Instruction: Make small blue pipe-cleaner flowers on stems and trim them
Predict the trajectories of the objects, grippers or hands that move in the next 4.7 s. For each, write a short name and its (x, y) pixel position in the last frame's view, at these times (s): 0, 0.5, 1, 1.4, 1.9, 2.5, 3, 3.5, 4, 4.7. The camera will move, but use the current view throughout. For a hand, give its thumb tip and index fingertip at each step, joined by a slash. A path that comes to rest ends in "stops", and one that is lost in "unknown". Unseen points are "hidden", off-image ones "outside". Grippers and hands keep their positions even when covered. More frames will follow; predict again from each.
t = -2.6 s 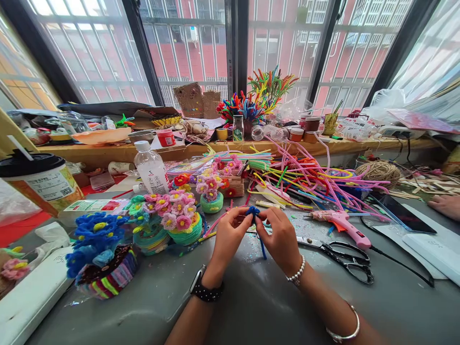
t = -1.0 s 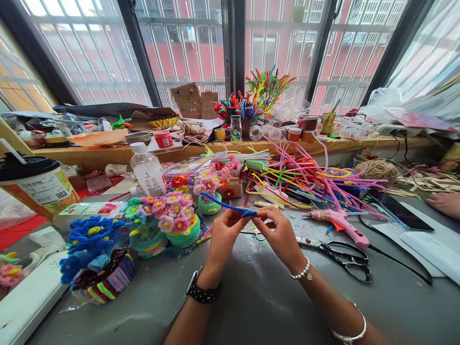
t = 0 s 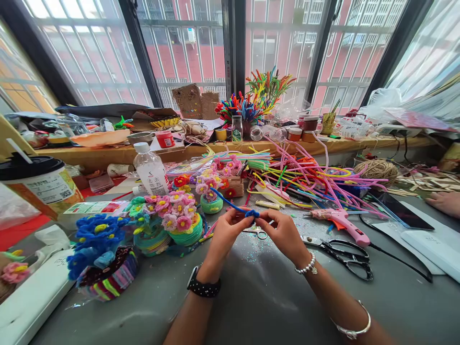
left hand: (255, 218)/(252, 211) (256, 222)/(251, 218) (256, 220)/(253, 217) (256, 221)/(256, 216) (254, 219)/(250, 210) (255, 218)/(245, 208) (254, 219)/(244, 205) (255, 219)/(244, 211) (253, 218)/(242, 207) (252, 220)/(247, 212)
right hand: (257, 219)/(252, 220) (258, 222)/(254, 224) (259, 221)/(258, 226) (261, 220)/(261, 225) (262, 218)/(256, 218) (261, 219)/(258, 221) (260, 218)/(255, 214) (261, 218)/(258, 218) (259, 219)/(254, 213) (258, 220)/(254, 223)

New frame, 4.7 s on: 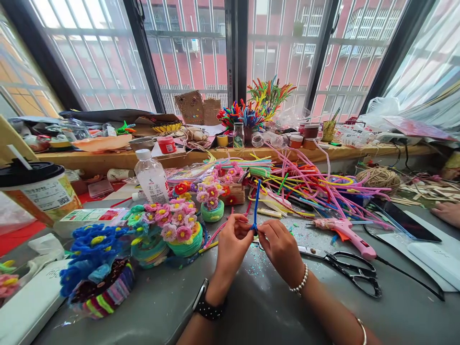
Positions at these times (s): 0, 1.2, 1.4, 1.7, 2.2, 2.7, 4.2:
blue pipe-cleaner flower on a stem: (254, 225) (265, 230) (265, 230) (266, 233) (265, 240) (262, 235) (266, 233)
left hand: (255, 230)/(249, 221) (266, 234)/(264, 226) (269, 237)/(266, 226) (269, 240)/(267, 233) (271, 246)/(266, 242) (249, 217)/(275, 231) (260, 226)/(257, 243)
right hand: (261, 230)/(257, 233) (267, 220)/(268, 226) (267, 221)/(266, 225) (267, 220)/(267, 227) (261, 227)/(268, 236) (263, 226)/(263, 230) (279, 212)/(277, 217)

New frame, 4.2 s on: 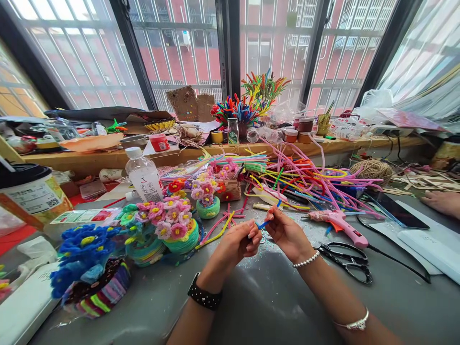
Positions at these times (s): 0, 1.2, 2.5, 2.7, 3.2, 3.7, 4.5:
blue pipe-cleaner flower on a stem: (260, 227) (250, 217) (253, 220) (256, 217) (245, 215) (248, 219) (253, 218)
left hand: (254, 221)/(252, 237) (248, 217)/(253, 204) (243, 217)/(245, 211) (246, 217)/(244, 207) (251, 220)/(255, 230) (254, 220)/(255, 214) (253, 221)/(254, 214)
right hand: (273, 206)/(272, 211) (265, 213)/(253, 212) (256, 221)/(256, 219) (259, 215)/(258, 214) (256, 219)/(249, 213) (270, 209)/(265, 208) (270, 209)/(268, 207)

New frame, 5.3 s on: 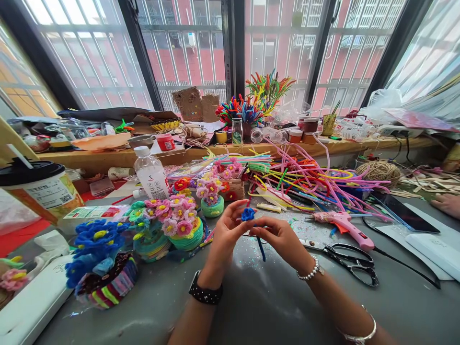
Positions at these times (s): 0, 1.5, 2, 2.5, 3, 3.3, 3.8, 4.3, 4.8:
blue pipe-cleaner flower on a stem: (249, 217) (248, 223) (230, 213) (228, 222) (245, 224) (241, 225) (233, 221) (250, 234) (251, 233)
yellow pipe cleaner: (208, 242) (208, 242) (208, 242) (235, 217) (264, 216) (265, 214) (269, 208) (266, 215) (268, 215)
left hand: (254, 222)/(248, 202) (259, 224)/(268, 217) (240, 210)/(249, 216) (225, 226)/(225, 225) (247, 225)/(248, 226) (245, 226)/(246, 227) (232, 221)/(240, 211) (248, 229)/(255, 227) (244, 234)/(255, 229)
right hand: (253, 230)/(247, 228) (251, 234)/(246, 239) (252, 236)/(253, 246) (262, 225)/(264, 234) (258, 219)/(256, 226) (270, 209)/(268, 215) (278, 204)/(278, 210) (271, 208)/(269, 213) (272, 209)/(269, 211)

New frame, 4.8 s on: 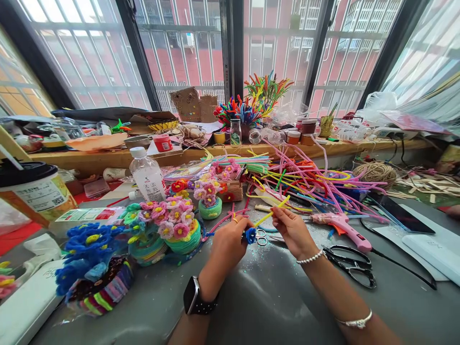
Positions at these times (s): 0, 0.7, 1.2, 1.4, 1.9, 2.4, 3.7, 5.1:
blue pipe-cleaner flower on a stem: (249, 235) (238, 226) (244, 238) (238, 237) (217, 226) (223, 225) (231, 229) (229, 228)
yellow pipe cleaner: (267, 217) (253, 202) (268, 217) (274, 215) (270, 216) (237, 261) (248, 272) (238, 277)
left hand: (242, 236)/(253, 231) (234, 225)/(242, 219) (251, 228)/(253, 228) (248, 225)/(250, 224) (244, 217)/(245, 217) (248, 226)/(246, 237) (260, 237)/(254, 247) (258, 233)/(254, 242)
right hand: (270, 211)/(268, 213) (283, 205)/(283, 199) (268, 211)/(263, 216) (275, 208)/(270, 212) (265, 217)/(258, 219) (259, 228)/(250, 214) (266, 236)/(265, 243) (263, 232)/(267, 241)

